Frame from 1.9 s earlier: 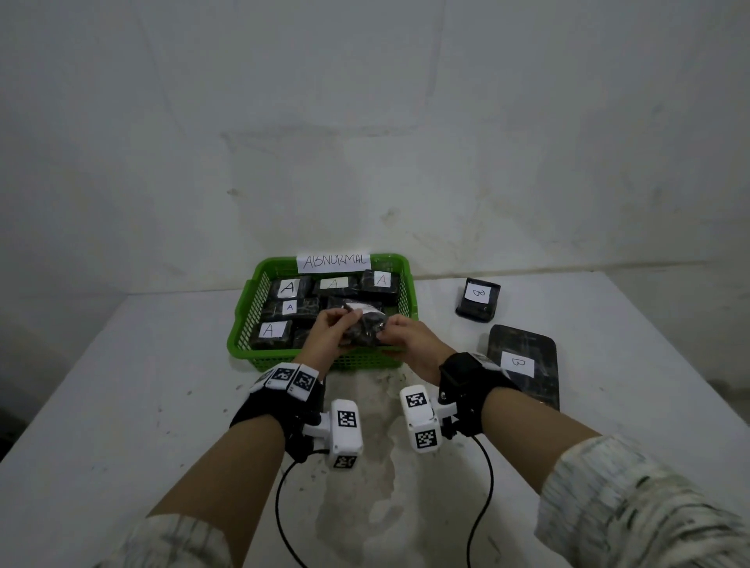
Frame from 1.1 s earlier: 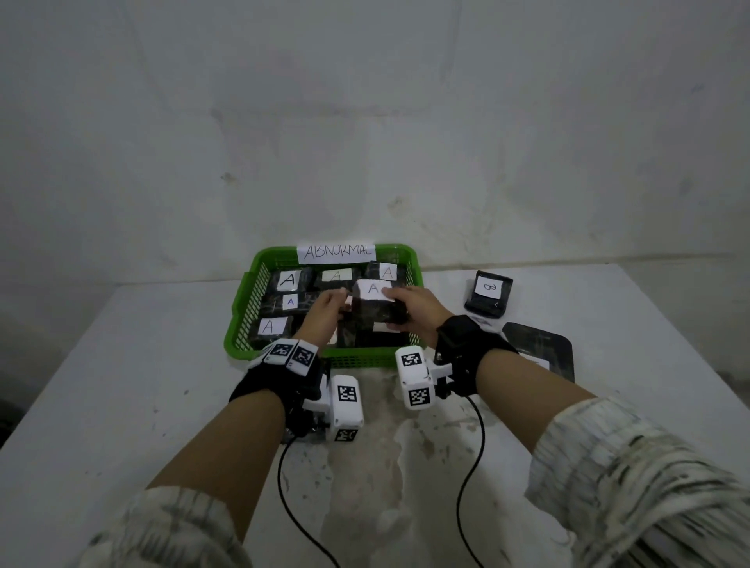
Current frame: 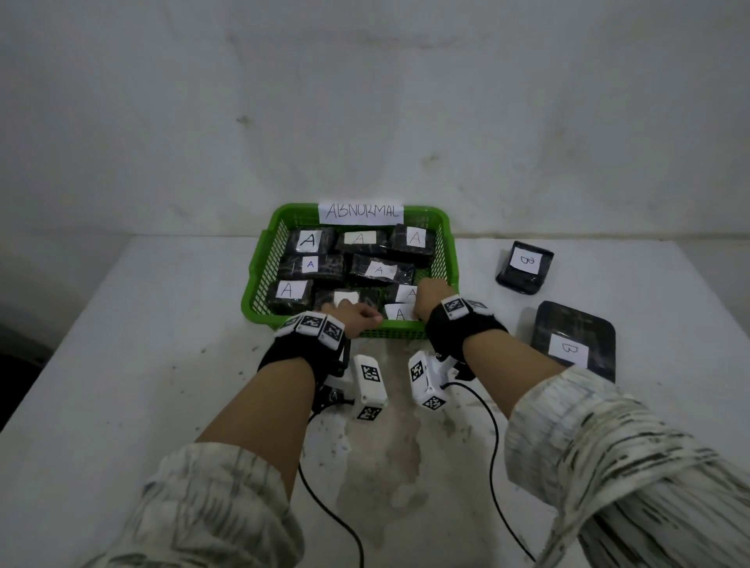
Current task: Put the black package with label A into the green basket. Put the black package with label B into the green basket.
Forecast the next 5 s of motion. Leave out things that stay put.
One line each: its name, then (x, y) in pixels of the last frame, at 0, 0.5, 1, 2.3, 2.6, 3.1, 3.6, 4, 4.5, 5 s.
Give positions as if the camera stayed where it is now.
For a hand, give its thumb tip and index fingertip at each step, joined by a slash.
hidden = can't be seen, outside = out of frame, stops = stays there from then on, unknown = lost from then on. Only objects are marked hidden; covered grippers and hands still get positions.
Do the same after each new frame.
small black package labeled B: (526, 267) (526, 267) (526, 261) (448, 285) (424, 288) (431, 277) (425, 282) (423, 290) (432, 291) (429, 285)
left hand: (382, 320)/(376, 320) (430, 281)/(415, 272) (460, 279)/(436, 268) (444, 260)/(433, 246) (416, 267)/(405, 252) (420, 284)/(407, 253) (405, 289)/(398, 256) (416, 267)/(413, 262) (424, 279)/(423, 266) (420, 267)/(404, 247)
right hand: (422, 305)/(424, 305) (473, 258)/(488, 241) (516, 254)/(564, 258) (460, 246)/(455, 259) (425, 272)/(431, 264) (425, 291)/(445, 258) (446, 267)/(447, 252) (442, 268)/(460, 255) (443, 262)/(441, 259) (434, 263)/(437, 252)

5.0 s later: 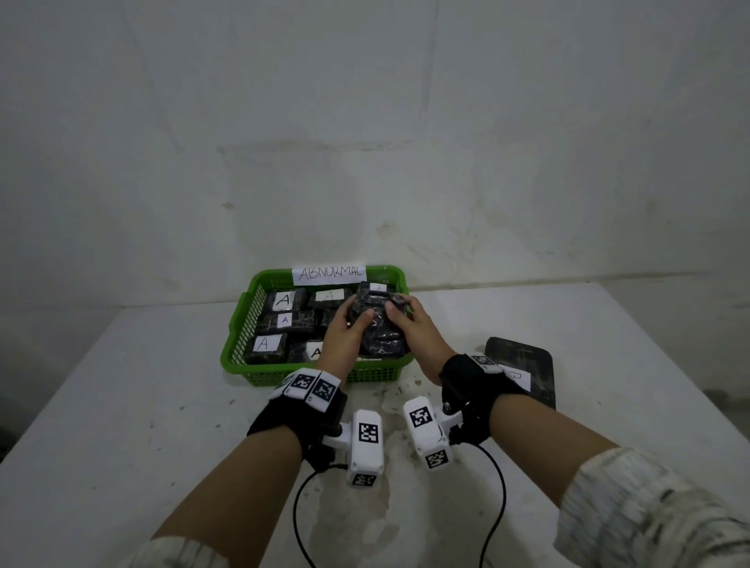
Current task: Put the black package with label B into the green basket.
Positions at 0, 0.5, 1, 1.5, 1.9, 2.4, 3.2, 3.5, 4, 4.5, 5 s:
small black package labeled B: (381, 323) (378, 322) (384, 325) (390, 326) (386, 319) (380, 331) (380, 331) (377, 331) (366, 328) (368, 326) (381, 331)
left hand: (373, 309)/(361, 296) (368, 322)/(359, 299) (367, 325)/(361, 299) (373, 325)/(365, 302) (354, 298)/(363, 289) (369, 312)/(368, 298) (368, 317)/(370, 300) (366, 314)/(368, 300) (342, 319)/(341, 302) (347, 326)/(353, 315) (375, 316)/(371, 302)
right hand: (383, 304)/(387, 298) (371, 336)/(390, 293) (375, 327)/(396, 300) (382, 308)/(397, 300) (397, 287)/(378, 302) (393, 297)/(375, 311) (374, 314)/(385, 314) (369, 328)/(383, 315) (392, 310)/(394, 310) (379, 302)/(359, 315) (382, 306)/(376, 304)

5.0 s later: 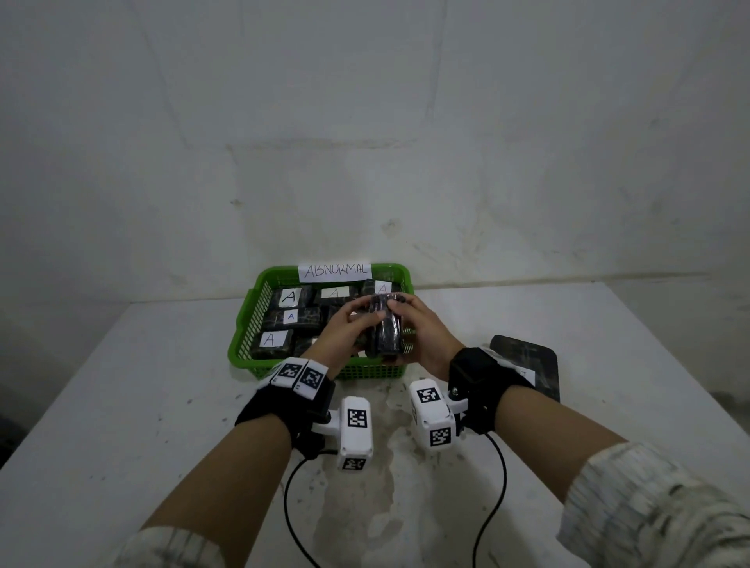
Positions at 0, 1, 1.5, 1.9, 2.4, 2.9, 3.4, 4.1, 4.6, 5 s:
small black package labeled B: (387, 327) (389, 321) (382, 323) (381, 322) (366, 322) (372, 321) (375, 312) (358, 322) (377, 363) (371, 403)
left hand: (381, 313)/(377, 298) (380, 320)/(379, 296) (377, 309)/(377, 296) (377, 311)/(368, 297) (330, 310)/(352, 335) (335, 302)/(366, 323) (370, 305)/(377, 309) (327, 292)/(360, 311) (371, 332)/(378, 329) (348, 384)/(346, 378)
right hand: (388, 302)/(382, 301) (396, 289)/(372, 304) (381, 316)/(378, 319) (382, 321)/(384, 317) (385, 313)/(385, 300) (386, 304)/(379, 313) (382, 318)/(369, 315) (391, 328)/(376, 320) (378, 343)/(377, 323) (386, 395)/(384, 398)

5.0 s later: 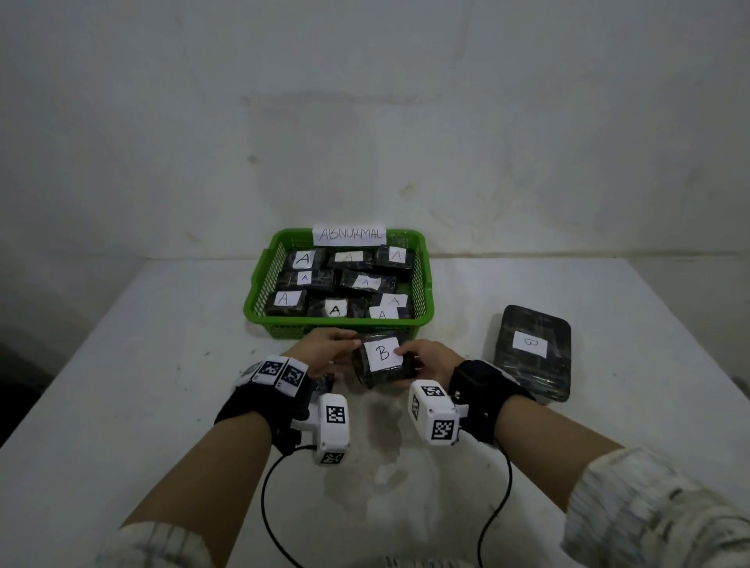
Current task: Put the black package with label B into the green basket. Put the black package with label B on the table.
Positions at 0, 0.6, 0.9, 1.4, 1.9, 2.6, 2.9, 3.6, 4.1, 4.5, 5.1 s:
small black package labeled B: (384, 357) (363, 350) (372, 341) stops
large black package labeled B: (533, 350) (533, 350) (533, 350) (533, 350) (522, 331) (453, 299) (424, 299) (424, 298) (425, 288) (411, 269) (411, 277)
left hand: (360, 343)/(358, 338) (375, 341)/(366, 335) (385, 317)/(389, 319) (447, 336)/(426, 303) (448, 339)/(426, 302) (418, 315)/(411, 301) (397, 320)/(388, 311) (406, 330)/(392, 315) (401, 305)/(389, 288) (398, 283)/(397, 275) (399, 284)/(390, 272)
right hand: (397, 355)/(395, 358) (384, 362)/(384, 356) (424, 336)/(426, 331) (509, 336)/(559, 330) (497, 339)/(550, 338) (463, 302)/(466, 296) (419, 333)/(438, 290) (425, 339)/(437, 297) (436, 303)/(446, 295) (410, 323)/(421, 280) (423, 288)/(420, 283)

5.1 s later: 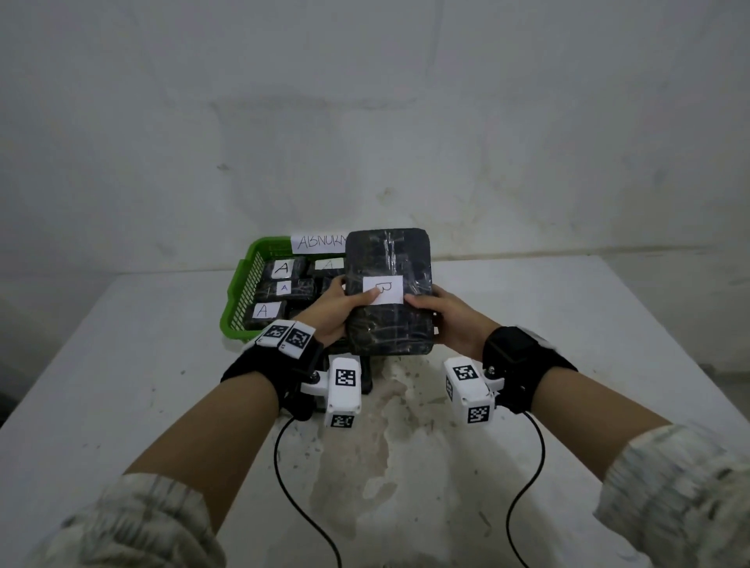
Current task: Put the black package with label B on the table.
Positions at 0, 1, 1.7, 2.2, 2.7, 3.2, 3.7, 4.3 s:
large black package labeled B: (389, 292) (397, 308) (401, 296) (402, 281) (388, 272) (388, 290) (378, 304) (386, 311)
left hand: (379, 293)/(370, 280) (382, 266)/(379, 252) (379, 264)/(377, 254) (387, 300)/(376, 271) (375, 319)/(365, 269) (356, 270)/(348, 270) (355, 273)/(337, 261) (359, 265)/(377, 270)
right hand: (404, 296)/(400, 290) (399, 259)/(395, 256) (398, 279)/(396, 273) (399, 290)/(407, 275) (387, 311)/(406, 274) (391, 318)/(407, 282) (402, 271)/(389, 271) (404, 265)/(405, 258)

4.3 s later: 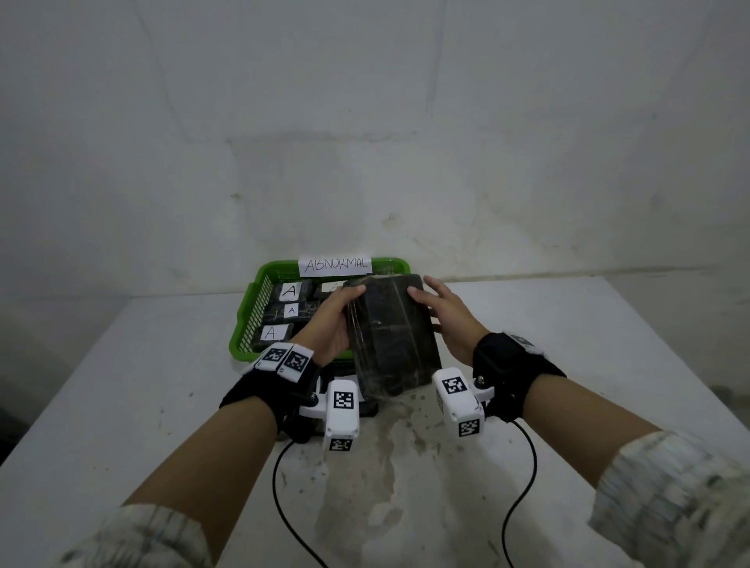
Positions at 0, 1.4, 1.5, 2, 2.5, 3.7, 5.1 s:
large black package labeled B: (391, 334) (378, 304) (378, 302) (389, 299) (388, 299) (396, 332) (395, 327)
left hand: (364, 289)/(382, 293) (363, 292)/(349, 274) (364, 300)/(349, 273) (381, 315)/(350, 268) (379, 333)/(348, 270) (377, 299)/(356, 291) (394, 313)/(368, 280)
right hand: (409, 289)/(410, 282) (401, 337)/(400, 304) (399, 336)/(400, 304) (389, 345)/(412, 290) (395, 326)/(414, 295) (396, 306)/(417, 287) (395, 293)/(382, 276)

